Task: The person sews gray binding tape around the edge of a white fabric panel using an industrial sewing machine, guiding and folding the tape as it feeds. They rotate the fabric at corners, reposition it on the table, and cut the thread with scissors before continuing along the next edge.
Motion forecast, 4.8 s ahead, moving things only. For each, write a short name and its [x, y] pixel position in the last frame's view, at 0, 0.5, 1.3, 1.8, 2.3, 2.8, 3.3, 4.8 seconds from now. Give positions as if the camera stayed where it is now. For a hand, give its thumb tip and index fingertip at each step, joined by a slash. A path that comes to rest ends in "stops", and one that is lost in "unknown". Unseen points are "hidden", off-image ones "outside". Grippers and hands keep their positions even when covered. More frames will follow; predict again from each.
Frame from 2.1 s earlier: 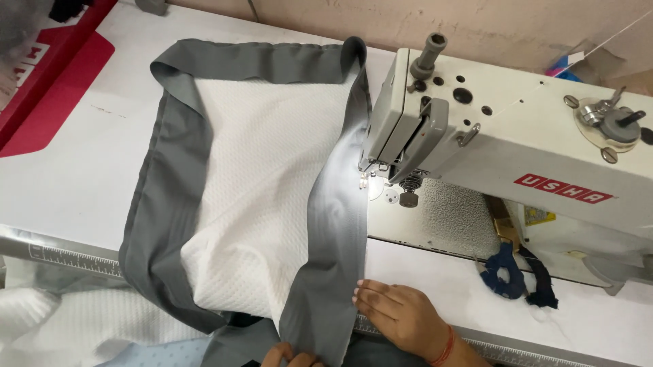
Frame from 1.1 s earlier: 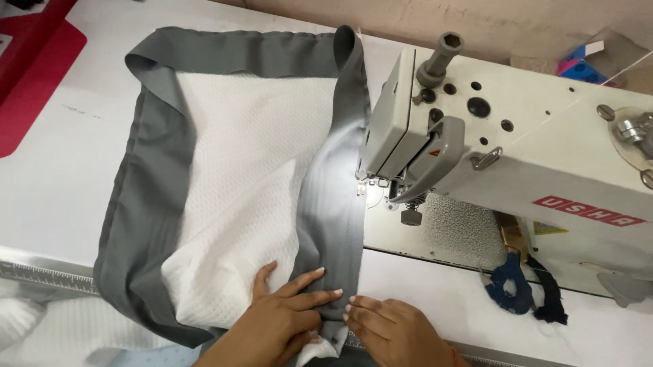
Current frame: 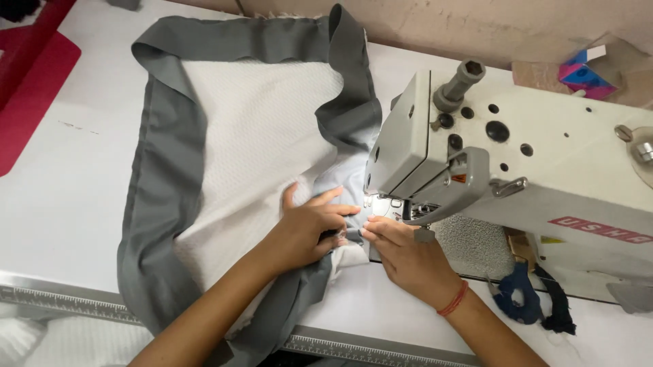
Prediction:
white fabric panel with gray binding: [253, 168] [251, 182] [257, 190] [261, 186] [262, 182] [258, 180] [252, 179] [254, 159]
left hand: [341, 245]/[329, 242] [351, 312]/[348, 311] [342, 320]/[354, 309] [359, 322]/[357, 307] [349, 324]/[358, 309] [345, 336]/[359, 309] [342, 337]/[355, 304] [354, 228]/[364, 213]
right hand: [378, 250]/[363, 237] outside/[291, 366] [385, 336]/[382, 317] [391, 311]/[377, 291] [388, 308]/[378, 289] [390, 317]/[371, 297] [396, 312]/[366, 294] [393, 230]/[375, 213]

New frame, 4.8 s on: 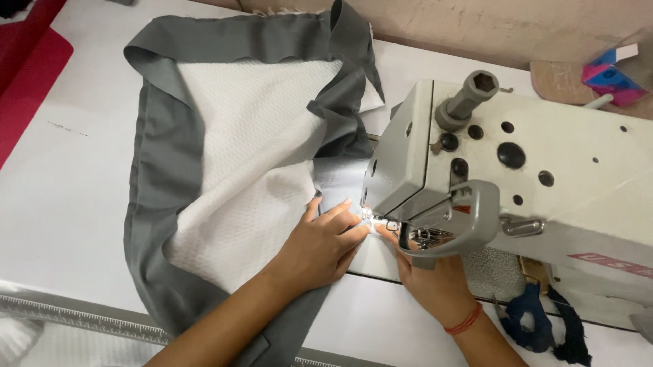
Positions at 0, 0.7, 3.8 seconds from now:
white fabric panel with gray binding: [250, 168] [249, 168] [150, 281]
left hand: [356, 244]/[367, 229] [357, 242]/[366, 227] [359, 285]/[367, 242]
right hand: [398, 247]/[378, 228] [396, 244]/[383, 229] outside

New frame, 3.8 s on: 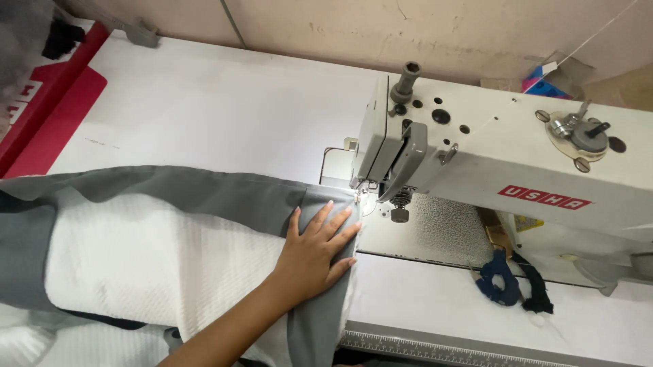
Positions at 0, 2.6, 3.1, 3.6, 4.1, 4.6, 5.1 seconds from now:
white fabric panel with gray binding: [179, 260] [165, 269] [175, 271] [199, 277] [192, 290] [182, 300] [188, 287]
left hand: [353, 261]/[357, 224] [349, 323]/[344, 270] [324, 365]/[318, 333] outside outside outside outside

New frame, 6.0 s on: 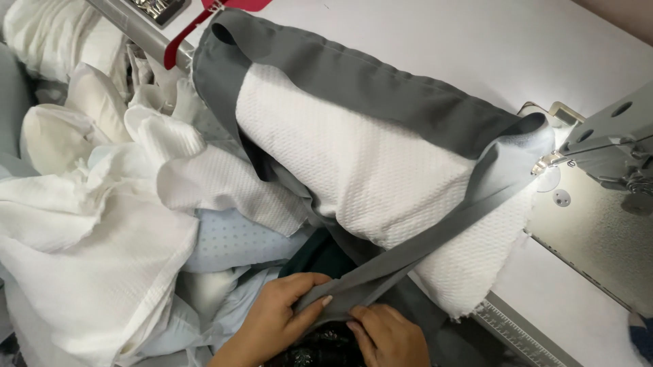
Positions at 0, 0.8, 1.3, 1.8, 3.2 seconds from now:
left hand: [329, 304]/[329, 293] [316, 277]/[323, 268] [309, 275]/[324, 256] [312, 281]/[323, 266] [362, 347]/[365, 342]
right hand: [351, 329]/[353, 302] [334, 316]/[331, 299] [311, 327]/[315, 321] [320, 308]/[318, 304] outside

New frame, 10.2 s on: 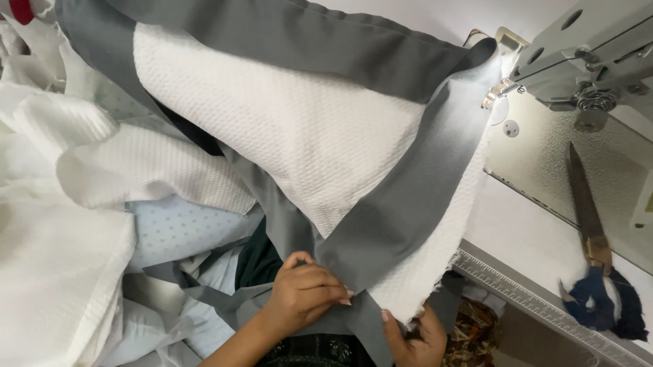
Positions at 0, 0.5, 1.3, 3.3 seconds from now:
left hand: [349, 303]/[351, 297] [377, 332]/[371, 324] [366, 325]/[374, 324] unknown
right hand: [389, 313]/[398, 295] [378, 324]/[390, 321] [382, 332]/[387, 323] [485, 219]/[484, 218]

